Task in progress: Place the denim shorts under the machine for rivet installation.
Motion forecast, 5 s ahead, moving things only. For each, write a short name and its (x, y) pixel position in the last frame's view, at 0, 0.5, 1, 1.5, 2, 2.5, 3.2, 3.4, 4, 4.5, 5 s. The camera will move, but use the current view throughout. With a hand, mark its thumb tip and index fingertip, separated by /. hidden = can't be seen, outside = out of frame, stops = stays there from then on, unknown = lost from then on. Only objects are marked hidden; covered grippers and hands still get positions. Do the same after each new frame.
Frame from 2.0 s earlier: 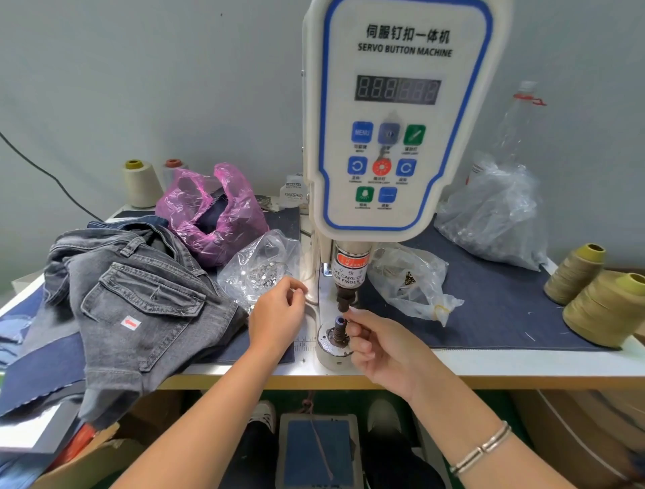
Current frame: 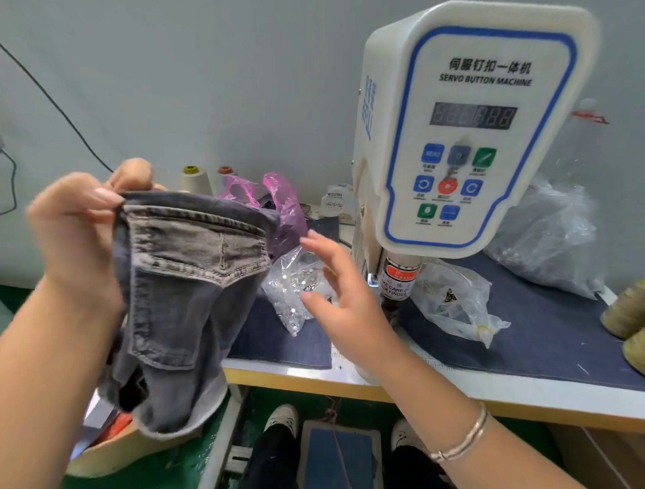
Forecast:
gray denim shorts: hidden (215, 333) (222, 360) (199, 352) (208, 354) (225, 353) (286, 395) (328, 404) (366, 409) (375, 408) (375, 408)
right hand: (301, 293)/(291, 243) (292, 326)/(294, 295) (293, 300)/(294, 254) (291, 302)/(279, 296) (292, 261)/(285, 249) (308, 286)/(291, 262) (359, 370)/(338, 357) (390, 361)/(360, 350) (413, 357)/(397, 314) (417, 356)/(394, 313) (424, 351)/(399, 311)

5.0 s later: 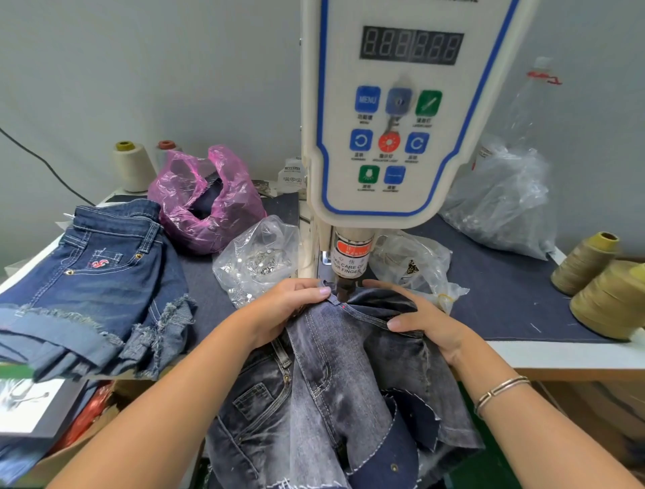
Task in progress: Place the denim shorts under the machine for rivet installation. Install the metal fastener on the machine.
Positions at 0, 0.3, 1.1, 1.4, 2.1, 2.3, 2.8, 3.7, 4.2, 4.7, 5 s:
gray denim shorts: (338, 388) (341, 394) (342, 397) (342, 395) (342, 393) (343, 397) (334, 397) (128, 302) (114, 289) (136, 299) (136, 299)
brass rivet cap: hidden hidden hidden hidden (342, 308) (341, 309) (321, 322) hidden hidden hidden hidden
left hand: (331, 294)/(340, 298) (334, 297)/(340, 299) (330, 293)/(343, 294) (329, 292)/(343, 294) (328, 292)/(342, 293) (328, 292)/(341, 293) (333, 291)/(336, 306) (143, 147)/(145, 147) (266, 259)/(271, 267) (257, 263)/(264, 260) (257, 264)/(262, 266)
right hand: (385, 327)/(360, 287) (382, 324)/(360, 285) (382, 324)/(358, 284) (383, 325)/(358, 284) (381, 324)/(358, 284) (381, 324)/(357, 288) (370, 349)/(342, 308) (157, 358)/(143, 267) (202, 338)/(203, 315) (277, 382)/(255, 333) (382, 313)/(369, 297)

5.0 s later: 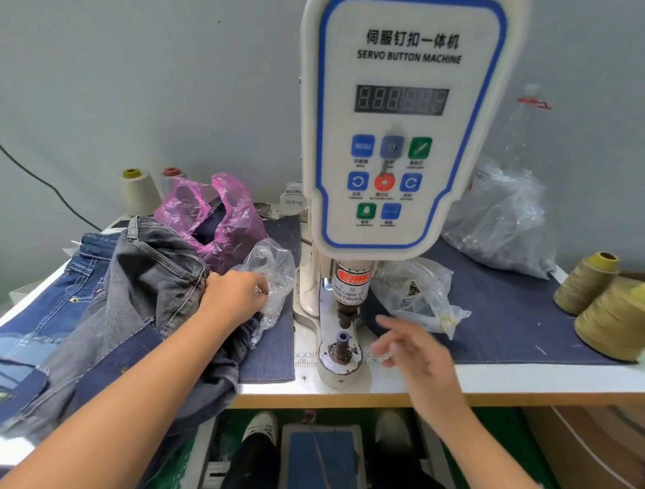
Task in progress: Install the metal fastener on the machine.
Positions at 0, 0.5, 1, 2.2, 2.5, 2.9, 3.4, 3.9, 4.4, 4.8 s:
silver rivet tack: hidden hidden (263, 290) (335, 315) (343, 329) (345, 331) (345, 330) (343, 336) stops
left hand: (259, 288)/(265, 289) (260, 291)/(259, 296) (255, 285)/(257, 290) (334, 316)/(339, 316) (344, 326)/(345, 330) (347, 328)/(346, 336) (346, 329)/(346, 339) (313, 304)/(327, 308) (299, 298)/(308, 304) (298, 299)/(308, 303)
right hand: (384, 339)/(370, 323) (404, 321)/(391, 304) (407, 316)/(393, 303) (408, 315)/(396, 301) (408, 315)/(398, 301) (408, 314)/(398, 301) (409, 315)/(399, 301) (419, 307)/(407, 297) (419, 298)/(418, 290) (413, 300)/(412, 295)

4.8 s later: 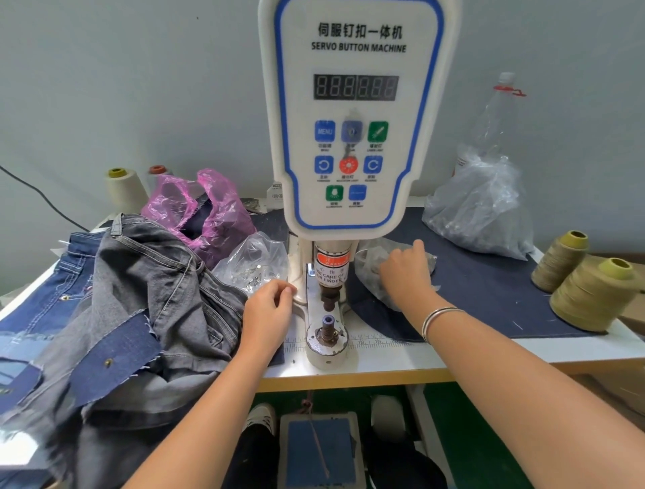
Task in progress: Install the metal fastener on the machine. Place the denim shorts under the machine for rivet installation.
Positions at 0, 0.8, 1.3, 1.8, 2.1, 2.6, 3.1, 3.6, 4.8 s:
gray denim shorts: (136, 331) (136, 331) (136, 331) (136, 331) (136, 331) (136, 331) (132, 344) (168, 365) (302, 410)
brass rivet cap: hidden hidden hidden hidden hidden hidden hidden (179, 267) (226, 387)
left hand: (286, 288)/(296, 291) (286, 289)/(296, 292) (287, 289)/(296, 292) (286, 290)/(296, 291) (287, 290)/(297, 292) (288, 289)/(297, 290) (207, 275)/(180, 247) (242, 310)/(250, 297) (275, 380)/(291, 366)
right hand: (398, 285)/(397, 280) (399, 274)/(394, 269) (335, 308)/(334, 314) (322, 312)/(319, 316) (324, 310)/(321, 315) (328, 318)/(322, 309) (319, 371)/(297, 365) (246, 312)/(258, 249) (316, 364)/(287, 336)

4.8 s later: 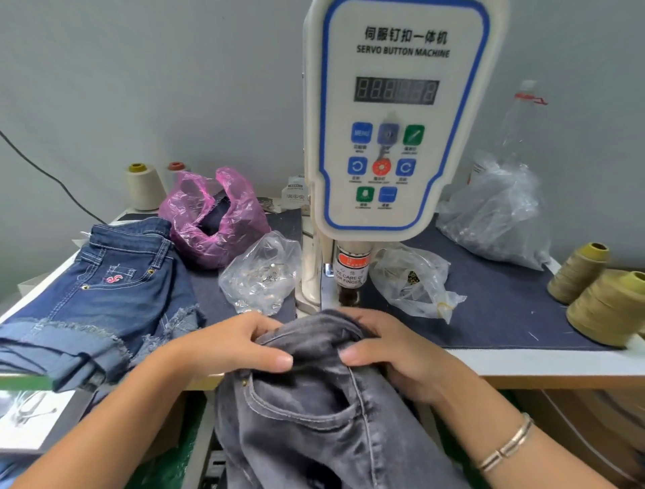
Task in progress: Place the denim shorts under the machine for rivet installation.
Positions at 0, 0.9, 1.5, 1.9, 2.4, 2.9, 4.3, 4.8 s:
gray denim shorts: (322, 408) (343, 398) (343, 395) (336, 398) (341, 390) (338, 391) (338, 395) (337, 396)
left hand: (294, 377)/(307, 365) (290, 342)/(321, 319) (318, 301)/(326, 311) (311, 331)/(311, 338) (314, 315)/(321, 321) stops
right hand: (334, 364)/(304, 334) (357, 319)/(346, 296) (348, 306)/(341, 288) (347, 301)/(338, 290) (349, 312)/(339, 281) (353, 306)/(344, 277) (358, 308)/(354, 301) (357, 307)/(352, 301)

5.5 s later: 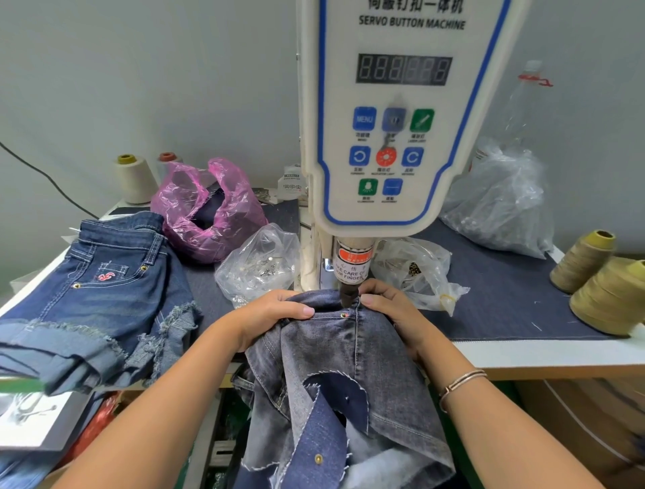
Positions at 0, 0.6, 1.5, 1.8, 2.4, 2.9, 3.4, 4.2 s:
gray denim shorts: (343, 393) (334, 393) (394, 409) (449, 385) (362, 369) (216, 420) (150, 304) (136, 332)
brass rivet cap: hidden hidden hidden (427, 384) (423, 343) hidden hidden hidden
brass rivet cap: (345, 316) (361, 362) (466, 371) (525, 376) hidden hidden (232, 297) hidden
left hand: (315, 315)/(327, 312) (326, 347)/(332, 338) (328, 371)/(331, 375) (326, 411)/(339, 416) (291, 304)/(256, 290) (297, 307)/(287, 322) (56, 224)/(39, 197) (132, 291)/(110, 284)
right hand: (352, 301)/(355, 295) (365, 319)/(348, 323) (399, 314)/(410, 321) (484, 214)/(450, 224) (488, 281)/(534, 277) (231, 353)/(286, 348) (225, 193)/(241, 185) (149, 329)/(147, 288)

